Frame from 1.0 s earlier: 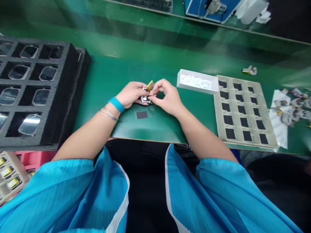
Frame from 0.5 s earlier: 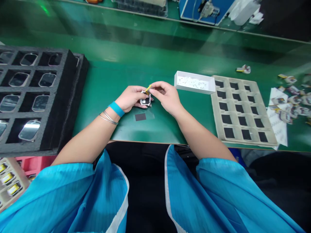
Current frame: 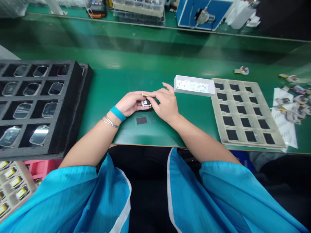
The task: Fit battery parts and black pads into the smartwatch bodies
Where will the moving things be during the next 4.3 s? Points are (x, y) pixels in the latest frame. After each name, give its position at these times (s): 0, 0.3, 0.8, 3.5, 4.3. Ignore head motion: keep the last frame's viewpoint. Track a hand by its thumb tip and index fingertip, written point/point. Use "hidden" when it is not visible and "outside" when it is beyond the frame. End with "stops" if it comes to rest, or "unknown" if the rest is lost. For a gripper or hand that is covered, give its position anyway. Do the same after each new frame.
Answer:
white smartwatch body with yellow battery: (146, 102) (144, 95) (147, 97) hidden hidden
white smartwatch body with yellow battery: (243, 71) (243, 71) (243, 71) (234, 37) (151, 88)
left hand: (146, 99)/(152, 95) (147, 94)/(150, 89) (153, 98)/(152, 94) unknown
right hand: (148, 96)/(145, 98) (146, 99)/(143, 99) (145, 103)/(145, 89) (224, 39)/(228, 37) (155, 91)/(153, 92)

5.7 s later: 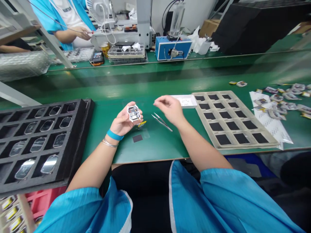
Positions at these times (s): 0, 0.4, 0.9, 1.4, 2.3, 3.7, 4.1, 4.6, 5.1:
white smartwatch body with yellow battery: (134, 113) (132, 113) (138, 114) (144, 118) (134, 129) (137, 120) (137, 120) (140, 118) (138, 116)
left hand: (132, 115)/(136, 104) (130, 114)/(134, 105) (137, 115)/(134, 107) (144, 120)/(145, 112) (136, 131)/(139, 128) (141, 117)/(138, 115) (142, 117)/(137, 115) (142, 120)/(141, 114) (138, 114)/(141, 111)
right hand: (157, 101)/(157, 102) (137, 128)/(136, 114) (147, 111)/(148, 108) (146, 112)/(143, 109) (141, 136)/(140, 137) (139, 120)/(142, 115) (140, 121)/(141, 119) (142, 111)/(143, 111) (140, 117)/(137, 120)

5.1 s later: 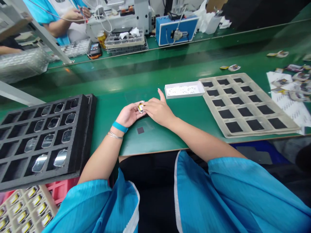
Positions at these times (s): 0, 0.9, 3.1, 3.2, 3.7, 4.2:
white smartwatch body with yellow battery: (234, 67) (234, 67) (200, 55) (184, 55) (141, 105) (139, 102)
left hand: (140, 106)/(144, 102) (142, 104)/(142, 98) (58, 134)/(45, 123) (104, 110)/(106, 107) (143, 107)/(143, 100) (142, 109)/(138, 96)
right hand: (143, 108)/(141, 112) (143, 109)/(142, 96) (197, 63)/(197, 54) (181, 65)/(179, 52) (145, 110)/(135, 101) (141, 106)/(141, 106)

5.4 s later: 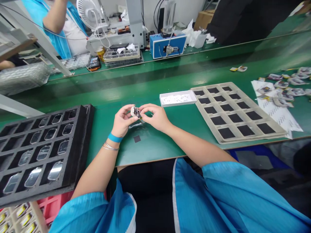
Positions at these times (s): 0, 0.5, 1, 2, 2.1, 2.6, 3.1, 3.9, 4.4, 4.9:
white smartwatch body with yellow battery: (136, 113) (138, 115) (138, 115) (139, 116) (138, 115) (137, 113) (135, 115) (130, 112) (140, 120) (128, 123)
left hand: (139, 119)/(134, 107) (143, 123)/(137, 110) (143, 123)/(138, 110) (143, 125)/(139, 112) (141, 122)/(137, 109) (140, 121)/(136, 108) (134, 116)/(135, 106) (129, 112)/(129, 105) (141, 121)/(142, 115) (132, 122)/(133, 118)
right hand: (140, 116)/(140, 117) (141, 117)/(140, 118) (140, 117)/(139, 117) (142, 120)/(141, 120) (142, 118)/(142, 119) (139, 117)/(141, 119) (153, 102)/(154, 104) (139, 117)/(142, 114) (140, 115)/(137, 113) (139, 130)/(139, 131)

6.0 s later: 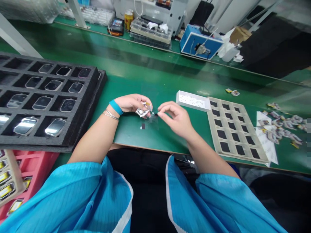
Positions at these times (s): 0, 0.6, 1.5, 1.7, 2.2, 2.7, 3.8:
white smartwatch body with yellow battery: (143, 111) (152, 104) (151, 104) (151, 104) (151, 105) (153, 105) (155, 101)
left hand: (149, 111)/(151, 107) (154, 102)/(154, 101) (153, 103)/(154, 100) (153, 103)/(153, 100) (155, 102)/(154, 100) (154, 104)/(156, 100) (162, 105)/(160, 99)
right hand: (158, 112)/(160, 115) (154, 103)/(160, 100) (153, 104)/(158, 102) (155, 102)/(162, 100) (153, 105)/(158, 104) (158, 98)/(158, 100) (153, 106)/(152, 95)

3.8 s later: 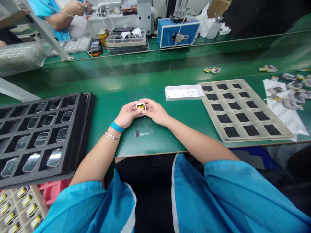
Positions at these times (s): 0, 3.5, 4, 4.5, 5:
white smartwatch body with yellow battery: (215, 70) (140, 105) (141, 105) (142, 106) (143, 106)
right hand: (140, 112)/(138, 102) (136, 109)/(136, 110) (138, 109)/(139, 108) (139, 111)/(140, 111) (141, 111)/(143, 111)

